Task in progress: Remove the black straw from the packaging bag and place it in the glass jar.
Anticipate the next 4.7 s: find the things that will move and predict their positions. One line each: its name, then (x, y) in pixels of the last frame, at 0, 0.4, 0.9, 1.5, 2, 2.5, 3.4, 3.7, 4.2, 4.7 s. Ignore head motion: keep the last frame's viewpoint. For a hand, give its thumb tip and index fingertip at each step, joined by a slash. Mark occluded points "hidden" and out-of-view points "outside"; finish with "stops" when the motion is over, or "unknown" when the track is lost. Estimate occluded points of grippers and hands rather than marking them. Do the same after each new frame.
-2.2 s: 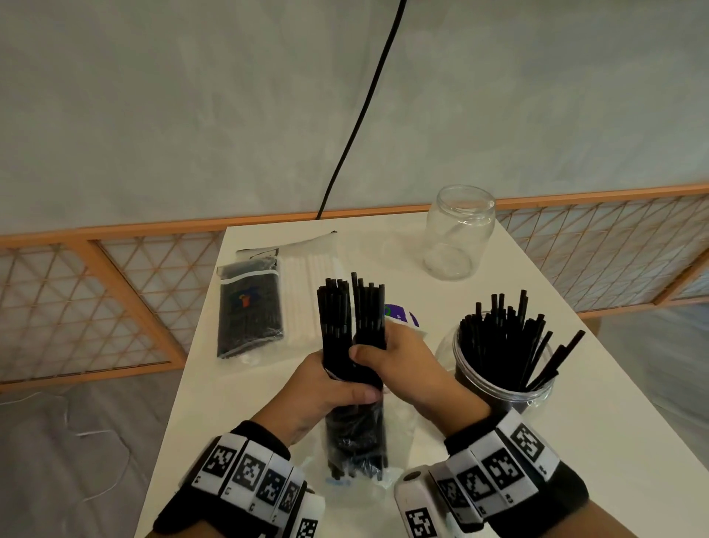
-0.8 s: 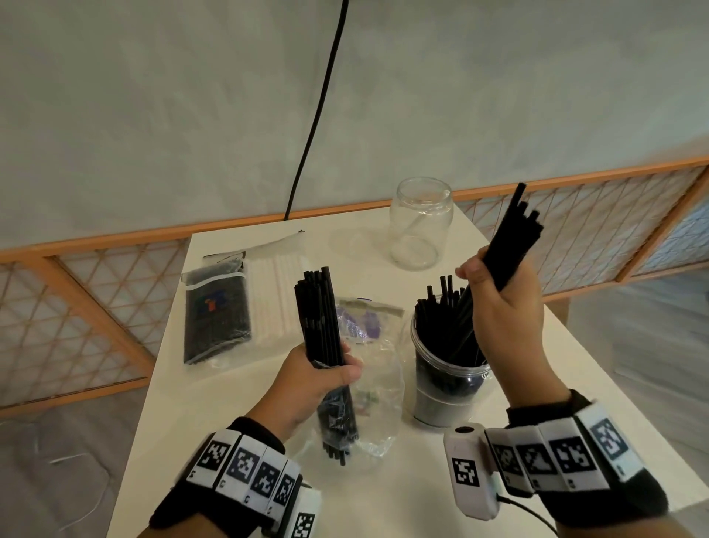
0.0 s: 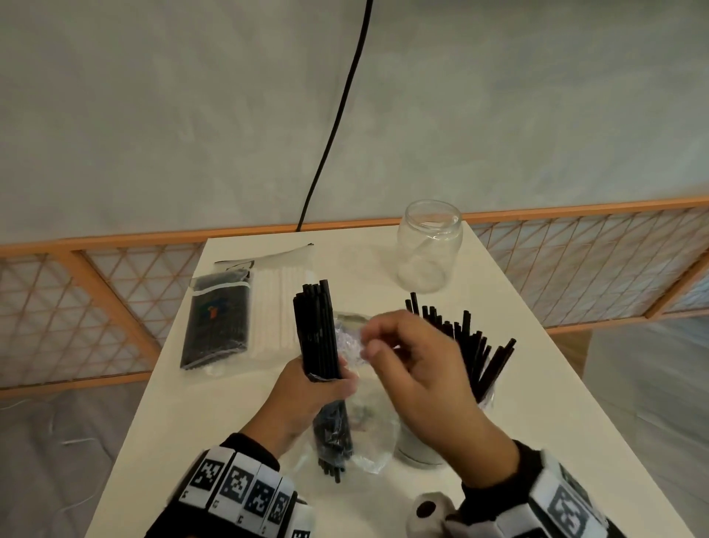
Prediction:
clear plastic straw bag: (354, 410) (337, 445) (344, 442) (359, 430) (363, 427) (361, 430) stops
bunch of black straws: hidden hidden (352, 365) (400, 304) (554, 268) (518, 307) (530, 304) (480, 342) hidden hidden
left hand: (362, 382)/(351, 366) (346, 411)/(346, 373) (354, 399)/(357, 375) (358, 406)/(358, 390) (358, 400)/(359, 395) (352, 400)/(352, 391) (351, 399)/(349, 390) (351, 401)/(349, 391) (351, 404)/(349, 395) (358, 408)/(351, 399)
right hand: (367, 340)/(353, 333) (300, 370)/(310, 358) (330, 339)/(330, 331) (390, 275)/(386, 277) (560, 229)/(549, 236) (499, 283)/(493, 278) (513, 282)/(506, 282) (456, 330)/(462, 326) (430, 377)/(510, 315) (408, 393)/(477, 307)

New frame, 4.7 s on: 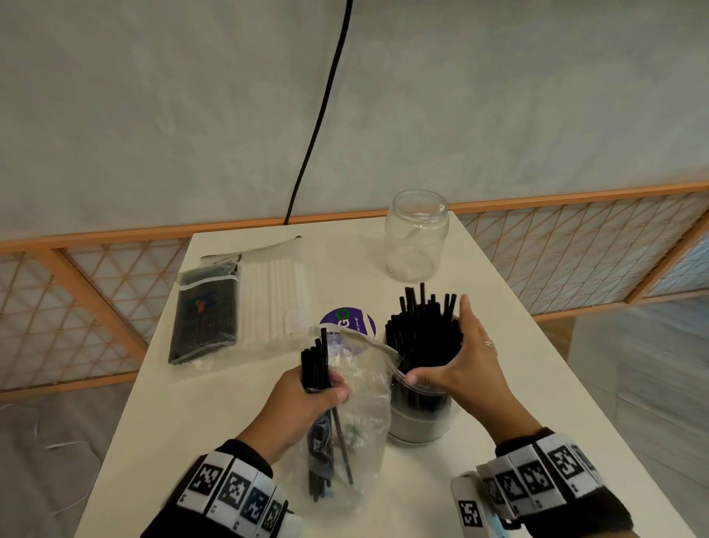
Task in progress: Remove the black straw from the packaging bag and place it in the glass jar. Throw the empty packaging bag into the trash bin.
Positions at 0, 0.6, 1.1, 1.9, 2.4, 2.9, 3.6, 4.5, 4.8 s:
clear plastic straw bag: (350, 418) (349, 423) (350, 444) (354, 449) (355, 428) (331, 404) (335, 421) (327, 371) (337, 263)
bunch of black straws: (319, 417) (318, 421) (323, 425) (354, 365) (457, 268) (572, 256) (466, 313) hidden hidden
left hand: (349, 393)/(342, 384) (346, 394)/(341, 385) (348, 394)/(349, 385) (364, 412)/(363, 415) (363, 403)/(359, 390) (323, 382)/(322, 369) (326, 392)/(298, 356) (318, 323)/(303, 337) (307, 248)/(318, 249)
right hand: (398, 377)/(464, 291) (426, 337)/(452, 294) (320, 384)/(332, 360) (335, 312)/(340, 328) (429, 237)/(438, 255) (550, 229)/(560, 243) (443, 302)/(453, 305) (494, 291)/(481, 258) (501, 263)/(502, 238)

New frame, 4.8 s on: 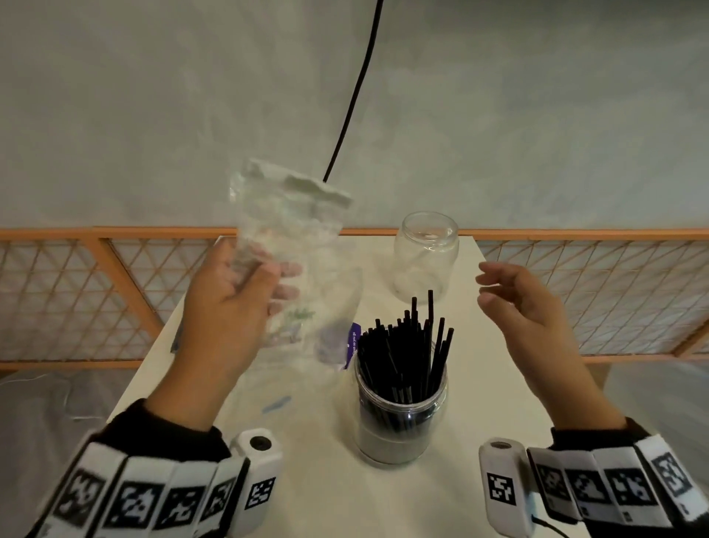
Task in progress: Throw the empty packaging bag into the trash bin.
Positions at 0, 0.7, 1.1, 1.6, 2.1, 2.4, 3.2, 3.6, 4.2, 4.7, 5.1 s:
clear plastic straw bag: (297, 272) (567, 327) (433, 332) (411, 317) (471, 334) (480, 329) (371, 322) (429, 298) outside outside outside
left hand: (273, 256)/(276, 256) (386, 417)/(341, 351) (428, 421)/(367, 338) (431, 406)/(383, 338) (446, 406)/(418, 326) (435, 410)/(380, 313) (377, 414)/(344, 333) (391, 371)/(386, 320) (570, 331)/(612, 345) (700, 297)/(658, 286) outside
right hand: (476, 291)/(477, 266) (568, 316)/(547, 307) (423, 358)/(393, 329) (426, 359)/(380, 335) (455, 375)/(425, 331) (467, 368)/(445, 300) (415, 358)/(382, 300) (471, 320)/(451, 291) (697, 338)/(697, 345) outside outside

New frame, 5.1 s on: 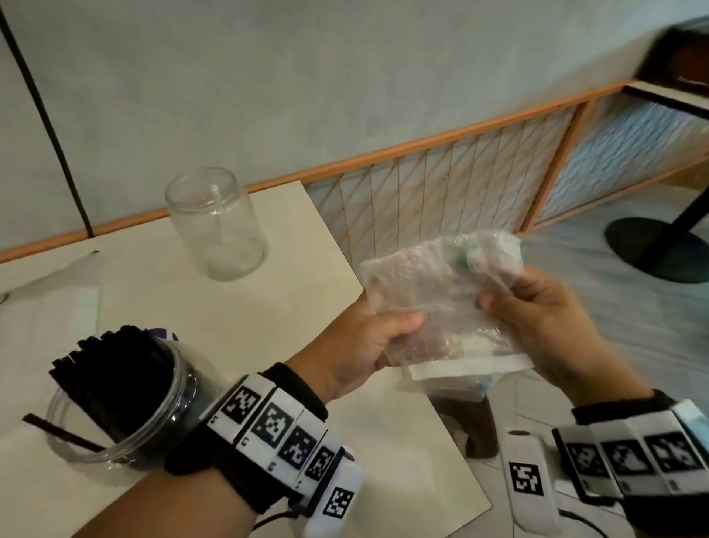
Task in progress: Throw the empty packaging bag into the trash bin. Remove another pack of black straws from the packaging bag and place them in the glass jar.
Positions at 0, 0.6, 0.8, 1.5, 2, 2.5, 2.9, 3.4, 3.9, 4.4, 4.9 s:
clear plastic straw bag: (445, 305) (510, 460) (563, 425) (526, 415) (481, 425) (485, 441) hidden hidden hidden hidden hidden
left hand: (423, 316)/(429, 273) (410, 381)/(427, 396) (445, 386)/(475, 392) (471, 437)/(419, 401) (471, 456)/(429, 414) (468, 457)/(433, 406) (415, 458)/(397, 421) outside outside outside outside
right hand: (480, 296)/(460, 275) (566, 381)/(473, 391) (516, 399)/(510, 376) (513, 416)/(505, 398) (475, 439)/(474, 417) (508, 451)/(499, 445) (463, 377)/(448, 365) outside outside outside outside

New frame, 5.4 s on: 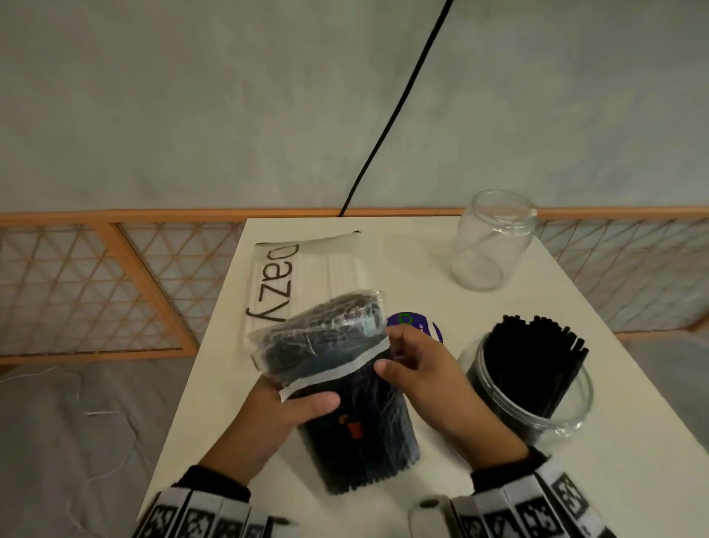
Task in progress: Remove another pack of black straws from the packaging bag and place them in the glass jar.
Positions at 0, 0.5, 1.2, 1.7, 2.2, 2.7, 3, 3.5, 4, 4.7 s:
full pack of black straws: (343, 394) (365, 424) (361, 412) (376, 412) (356, 400) (370, 407) (372, 418) (368, 413) (369, 413) (362, 408)
left hand: (346, 398)/(324, 349) (360, 435)/(358, 389) (364, 402)/(353, 370) (375, 402)/(367, 369) (353, 398)/(337, 368) (365, 418)/(353, 374) (367, 408)/(355, 372) (366, 416)/(355, 373) (365, 407)/(357, 362) (315, 345)/(314, 350)
right hand: (378, 362)/(374, 345) (408, 399)/(411, 402) (447, 406)/(449, 420) (416, 370)/(421, 361) (447, 330)/(460, 346) (458, 320)/(475, 282) (454, 363)/(444, 367) (439, 394)/(414, 327) (411, 373)/(438, 265) (385, 387)/(415, 302)

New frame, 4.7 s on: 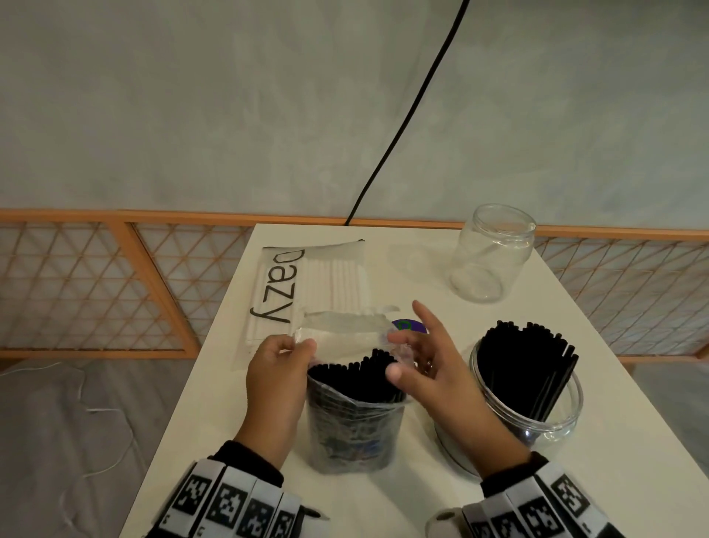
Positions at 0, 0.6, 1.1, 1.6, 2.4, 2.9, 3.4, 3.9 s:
full pack of black straws: (354, 399) (359, 408) (361, 411) (361, 414) (356, 411) (350, 398) (370, 404) (378, 417)
bunch of black straws: hidden hidden hidden hidden hidden hidden (399, 361) (437, 342)
left hand: (313, 338)/(312, 343) (379, 461)/(297, 346) (384, 459)/(358, 392) (382, 461)/(356, 407) (371, 430)/(362, 388) (364, 411)/(357, 364) (389, 413)/(388, 365) (397, 433)/(389, 378)
right hand: (376, 376)/(409, 300) (351, 454)/(358, 380) (338, 431)/(339, 414) (340, 446)/(338, 418) (354, 464)/(355, 412) (358, 367)/(361, 343) (381, 355)/(373, 355) (415, 315)/(417, 328)

